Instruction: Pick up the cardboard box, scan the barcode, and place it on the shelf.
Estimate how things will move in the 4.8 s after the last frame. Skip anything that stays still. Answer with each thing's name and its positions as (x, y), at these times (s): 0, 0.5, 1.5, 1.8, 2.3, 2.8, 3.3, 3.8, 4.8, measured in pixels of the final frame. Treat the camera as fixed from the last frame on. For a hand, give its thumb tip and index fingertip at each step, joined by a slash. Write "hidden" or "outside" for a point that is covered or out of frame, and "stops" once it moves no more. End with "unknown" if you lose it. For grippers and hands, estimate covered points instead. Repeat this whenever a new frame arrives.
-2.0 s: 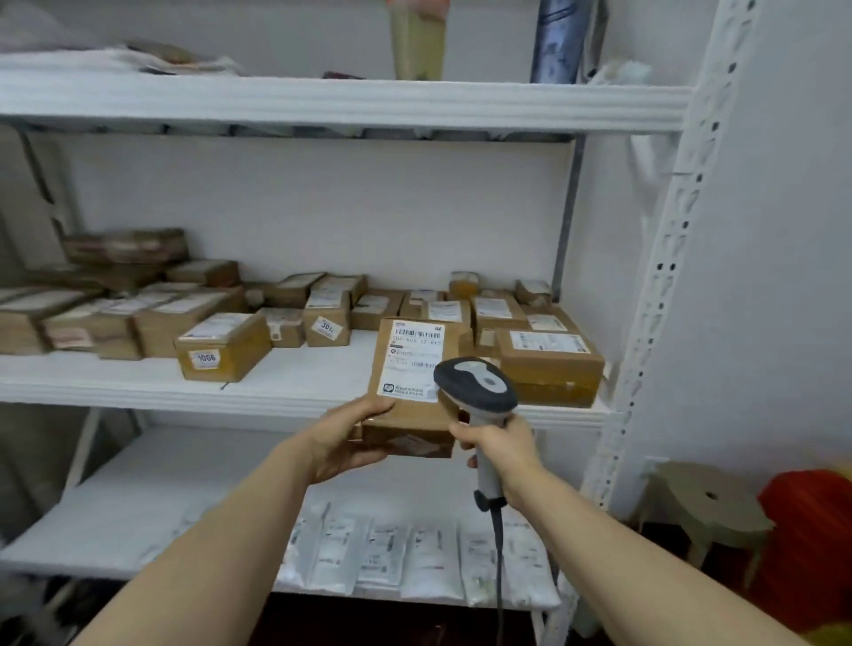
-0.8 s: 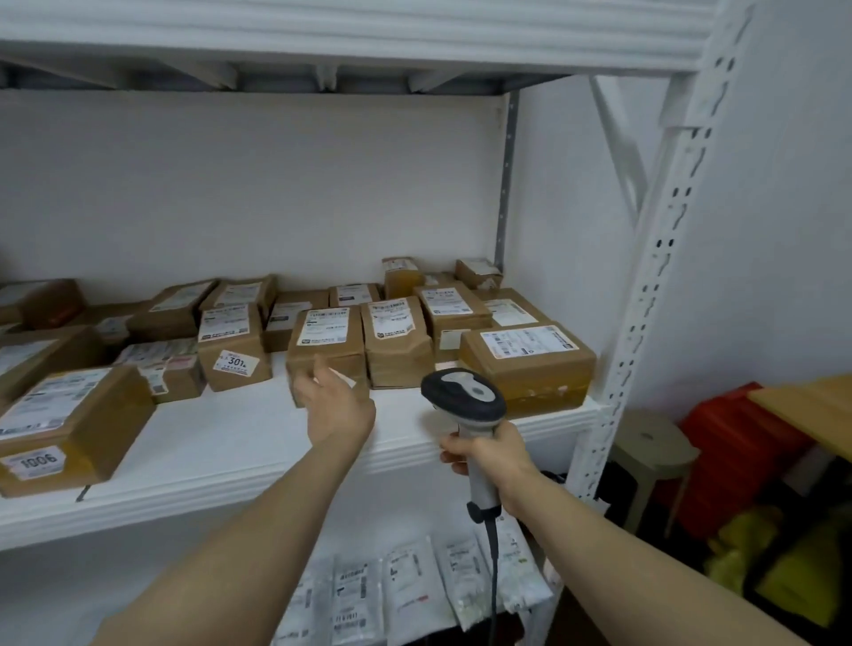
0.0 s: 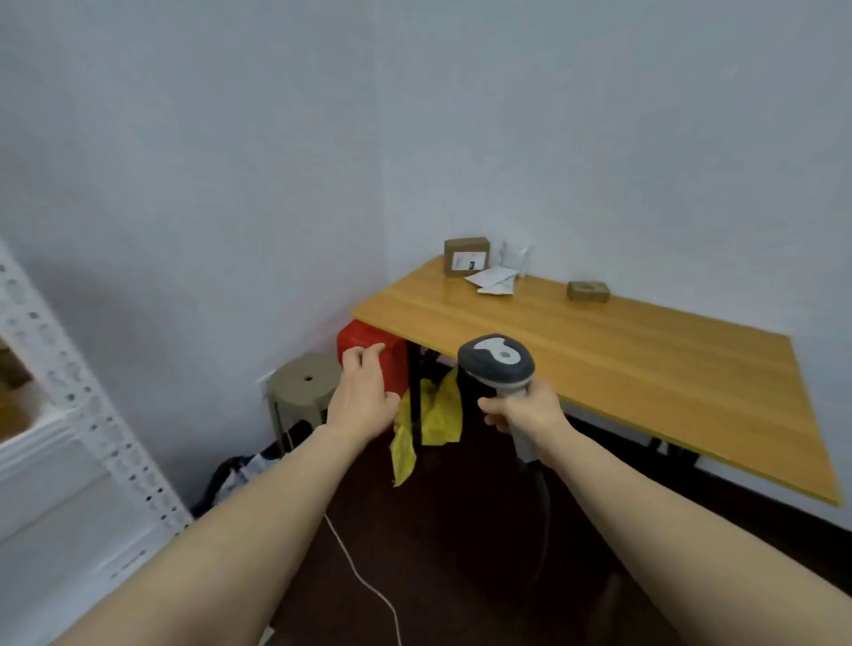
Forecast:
handheld barcode scanner: (506, 384) (576, 294) (514, 257) (518, 258) (546, 284) (565, 311) (557, 305) (563, 274) (568, 247)
cardboard box with 060 label: (466, 257) (466, 257) (472, 255) (469, 253) (495, 293) (522, 319) (521, 330) (510, 282) (493, 265)
left hand: (387, 392)/(379, 344) (497, 312)/(490, 287) (465, 257)/(457, 234) (464, 254)/(454, 245) (511, 288)/(499, 298) (511, 295)/(502, 295) (520, 309)/(505, 324) (514, 276)/(500, 277) (499, 262)/(486, 260)
right hand: (479, 403)/(488, 397) (552, 299)/(559, 295) (501, 258)/(504, 259) (504, 260)/(508, 261) (530, 286)/(534, 288) (547, 310)/(559, 312) (538, 303)/(546, 312) (546, 279)/(548, 279) (549, 256)/(558, 254)

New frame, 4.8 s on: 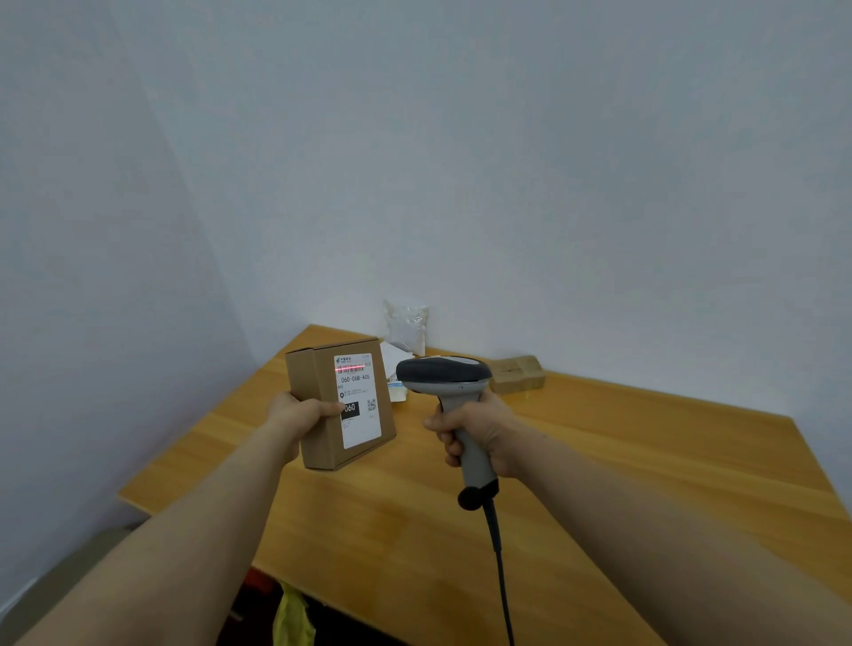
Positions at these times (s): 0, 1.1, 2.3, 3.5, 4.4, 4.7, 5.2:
handheld barcode scanner: (457, 406) (367, 514) hidden hidden hidden hidden outside
cardboard box with 060 label: (342, 402) (246, 540) hidden hidden hidden hidden hidden
left hand: (343, 412)/(324, 401) (189, 534)/(221, 532) unknown
right hand: (421, 429)/(437, 426) (312, 557)/(337, 530) unknown

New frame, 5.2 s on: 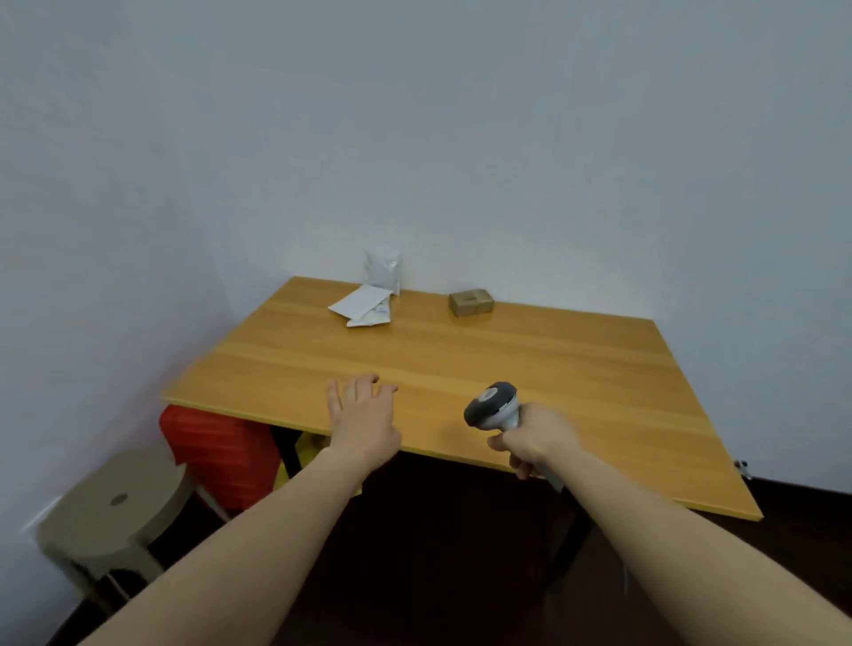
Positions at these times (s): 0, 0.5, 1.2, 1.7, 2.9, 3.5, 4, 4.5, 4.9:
handheld barcode scanner: (503, 418) (512, 326) (525, 299) (516, 302) (375, 343) outside outside outside outside
small taped cardboard box: (471, 302) (471, 302) (476, 294) (475, 303) (306, 364) outside outside outside hidden
left hand: (387, 421)/(391, 379) (423, 336)/(424, 316) (472, 300)/(460, 280) (478, 302)/(462, 299) (275, 373)/(281, 369) outside outside outside outside
right hand: (492, 440)/(503, 449) (505, 340)/(509, 344) (510, 300)/(513, 306) (502, 304)/(504, 309) (337, 361)/(345, 354) outside outside outside unknown

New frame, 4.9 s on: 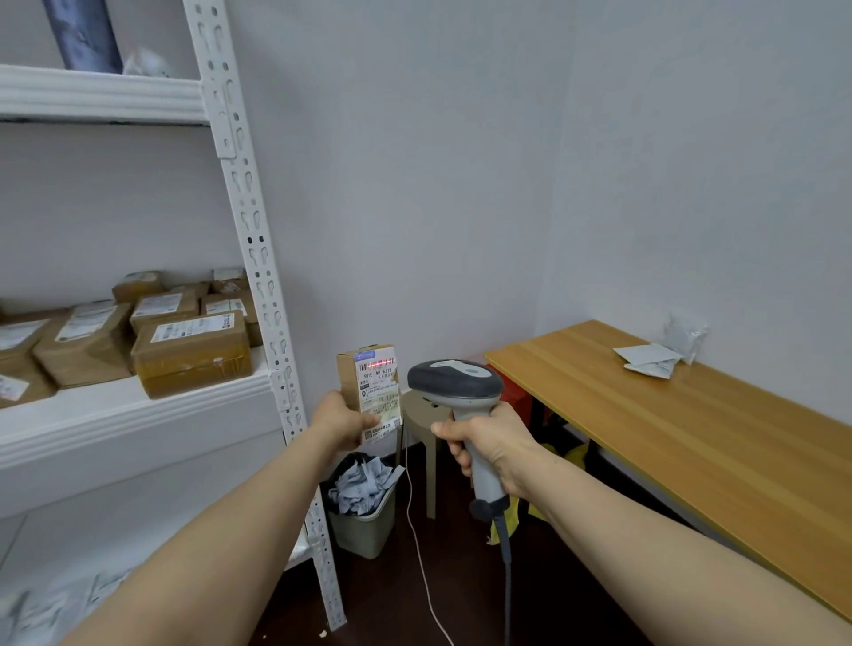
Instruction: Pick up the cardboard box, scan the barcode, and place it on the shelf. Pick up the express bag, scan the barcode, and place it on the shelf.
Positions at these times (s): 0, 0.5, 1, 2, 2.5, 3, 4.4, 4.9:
handheld barcode scanner: (467, 413) (458, 413) (403, 433) (139, 419) (186, 413) (347, 410) (750, 364) (747, 367)
small taped cardboard box: (370, 392) (363, 393) (303, 419) outside (76, 377) (81, 376) hidden hidden
left hand: (376, 422)/(361, 405) (367, 423)/(356, 409) (318, 435)/(308, 438) (25, 403)/outside (90, 401)/(34, 413) (269, 389)/(259, 362) (679, 357)/(668, 339) (692, 335)/(713, 317)
right hand: (431, 432)/(447, 438) (423, 433)/(438, 436) (366, 467)/(379, 454) (103, 451)/(114, 438) (158, 436)/(167, 427) (322, 430)/(328, 424) (724, 362)/(723, 366) (723, 365)/(722, 369)

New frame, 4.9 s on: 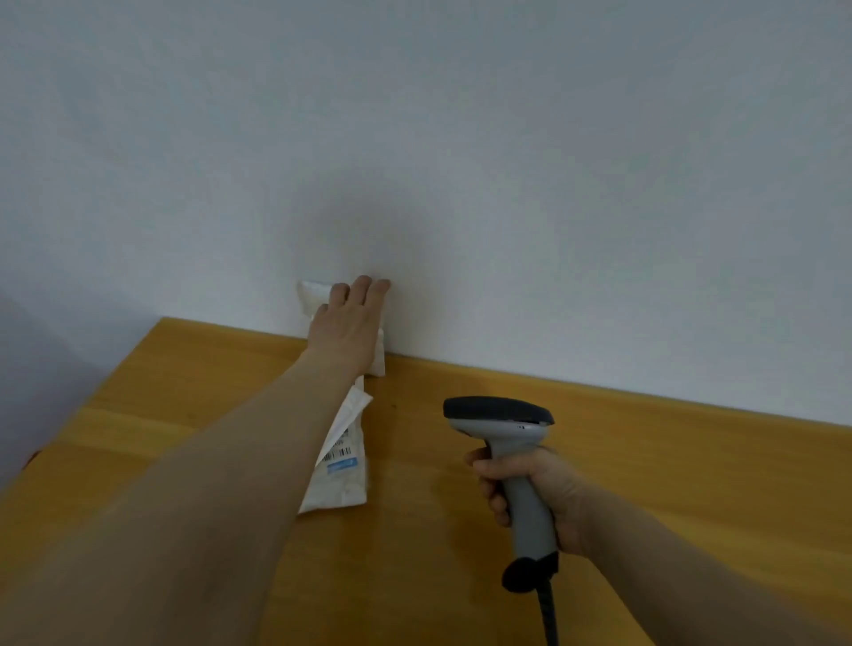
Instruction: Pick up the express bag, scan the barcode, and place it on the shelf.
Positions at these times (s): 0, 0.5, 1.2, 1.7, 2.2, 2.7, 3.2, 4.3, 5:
handheld barcode scanner: (511, 453) (496, 466) (615, 591) outside outside hidden hidden hidden hidden
white express bag labeled 7009: (346, 325) (331, 383) (474, 547) outside outside outside hidden outside outside
flat white envelope: (342, 416) (232, 435) (368, 601) outside stops
white express bag with blue mark: (338, 466) (323, 475) outside outside stops
left hand: (361, 334)/(382, 273) (364, 397)/(327, 410) (486, 604)/(456, 518) outside outside unknown
right hand: (467, 475)/(466, 474) (452, 493)/(456, 492) (561, 622)/(564, 616) outside outside unknown

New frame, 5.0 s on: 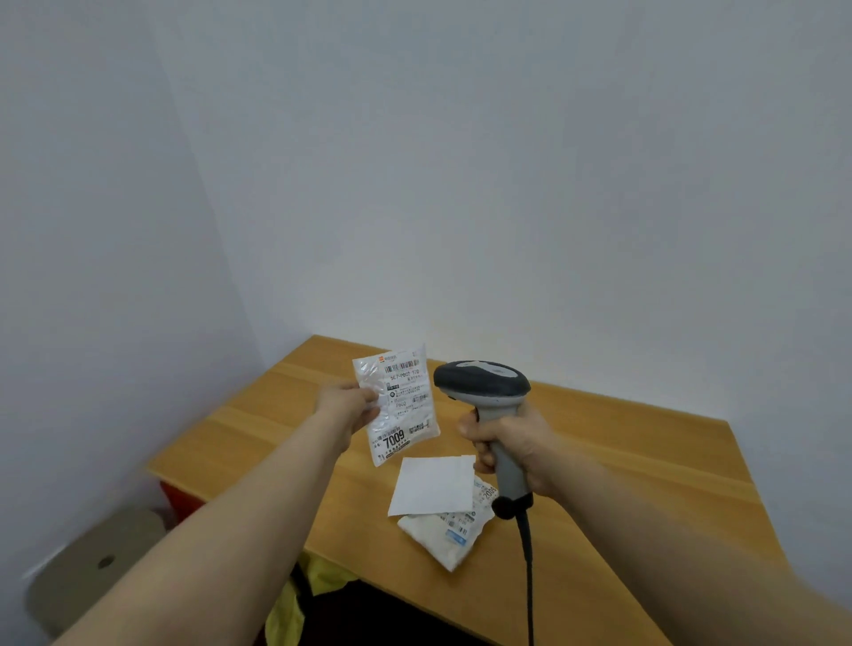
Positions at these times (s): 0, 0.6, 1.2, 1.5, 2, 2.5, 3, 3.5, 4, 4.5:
handheld barcode scanner: (493, 413) (390, 508) hidden hidden hidden hidden hidden hidden hidden hidden
white express bag labeled 7009: (397, 404) (261, 572) hidden hidden hidden hidden hidden hidden hidden hidden
left hand: (374, 398)/(373, 390) (264, 525)/(270, 522) unknown
right hand: (458, 436)/(466, 432) (353, 540)/(365, 520) unknown

